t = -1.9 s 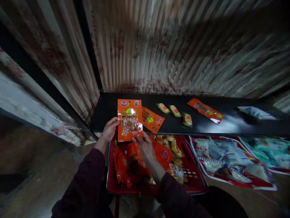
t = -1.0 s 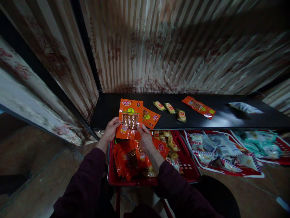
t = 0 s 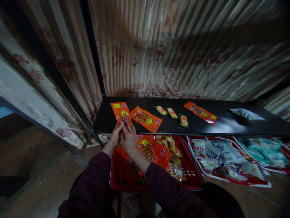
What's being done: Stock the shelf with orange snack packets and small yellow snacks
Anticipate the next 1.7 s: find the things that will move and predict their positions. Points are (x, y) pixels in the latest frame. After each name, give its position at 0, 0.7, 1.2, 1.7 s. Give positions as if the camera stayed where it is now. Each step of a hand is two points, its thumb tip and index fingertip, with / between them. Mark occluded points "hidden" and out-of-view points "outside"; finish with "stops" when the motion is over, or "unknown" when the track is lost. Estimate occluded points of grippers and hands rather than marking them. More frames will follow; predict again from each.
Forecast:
orange snack packet: (123, 119) (118, 126) (122, 130) (120, 128)
left hand: (124, 123)/(125, 121) (113, 124)/(119, 124) (117, 127)/(120, 127) (111, 123)/(121, 124)
right hand: (123, 132)/(120, 122) (124, 131)/(125, 123) (131, 134)/(129, 126) (130, 132)/(129, 125)

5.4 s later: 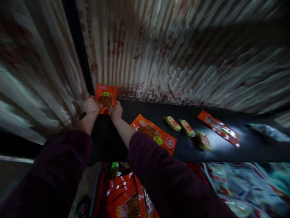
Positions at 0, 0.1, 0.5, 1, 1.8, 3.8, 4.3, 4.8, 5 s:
orange snack packet: (106, 99) (107, 100) (111, 99) stops
left hand: (102, 102)/(101, 99) (102, 102)/(101, 99) (103, 102)/(102, 99) (102, 102)/(102, 99) (99, 101)/(101, 101) (100, 105)/(102, 105) (100, 103)/(99, 104) stops
right hand: (114, 106)/(115, 100) (116, 106)/(118, 100) (116, 108)/(116, 102) (115, 108)/(117, 102) (115, 108)/(115, 103) (120, 109)/(118, 103) (119, 108)/(116, 102) (114, 108)/(115, 103) (114, 109)/(115, 103)

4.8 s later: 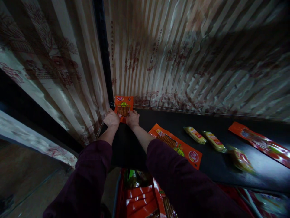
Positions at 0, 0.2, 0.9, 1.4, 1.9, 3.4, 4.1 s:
orange snack packet: (174, 144) (174, 144) (174, 144) (174, 144) (174, 144) (172, 152) (171, 166)
left hand: (116, 115)/(112, 113) (114, 114)/(113, 113) (115, 114)/(113, 115) (118, 115)/(114, 114) (116, 114)/(111, 113) (143, 136)/(144, 134) (144, 158)/(140, 156)
right hand: (127, 118)/(128, 113) (127, 118)/(128, 113) (127, 118)/(127, 113) (128, 118)/(127, 113) (127, 118)/(125, 113) (176, 137)/(170, 133) (174, 159)/(162, 150)

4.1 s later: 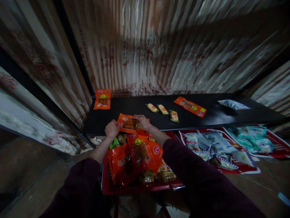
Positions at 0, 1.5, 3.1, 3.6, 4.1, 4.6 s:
orange snack packet: (132, 124) (133, 131) (130, 130) (129, 130) (123, 130) (117, 134)
left hand: (119, 125)/(117, 125) (126, 135)/(126, 134) (122, 138)/(120, 130) (126, 136)/(128, 130) (119, 130)/(124, 129) (116, 132)/(121, 131)
right hand: (138, 123)/(132, 120) (131, 125)/(128, 122) (137, 140)/(138, 135) (139, 132)/(131, 131) (131, 133)/(124, 130) (124, 137)/(120, 134)

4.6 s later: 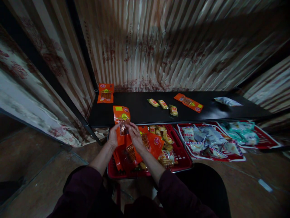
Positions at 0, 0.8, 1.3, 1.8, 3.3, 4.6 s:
left hand: (121, 123)/(126, 122) (118, 123)/(126, 123) (115, 120)/(126, 121) (113, 121)/(124, 121) (125, 126)/(122, 118) (115, 119)/(112, 115)
right hand: (130, 127)/(126, 125) (131, 130)/(130, 125) (131, 132)/(130, 125) (127, 132)/(125, 124) (128, 129)/(124, 122) (127, 121)/(123, 120)

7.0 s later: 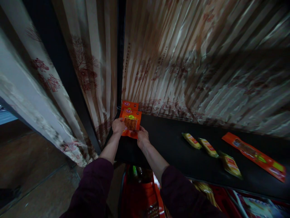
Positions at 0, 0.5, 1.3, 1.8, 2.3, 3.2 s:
orange snack packet: (130, 123) (130, 121) (128, 119) stops
right hand: (134, 131)/(136, 124) (135, 130)/(135, 122) (134, 125)/(132, 121) stops

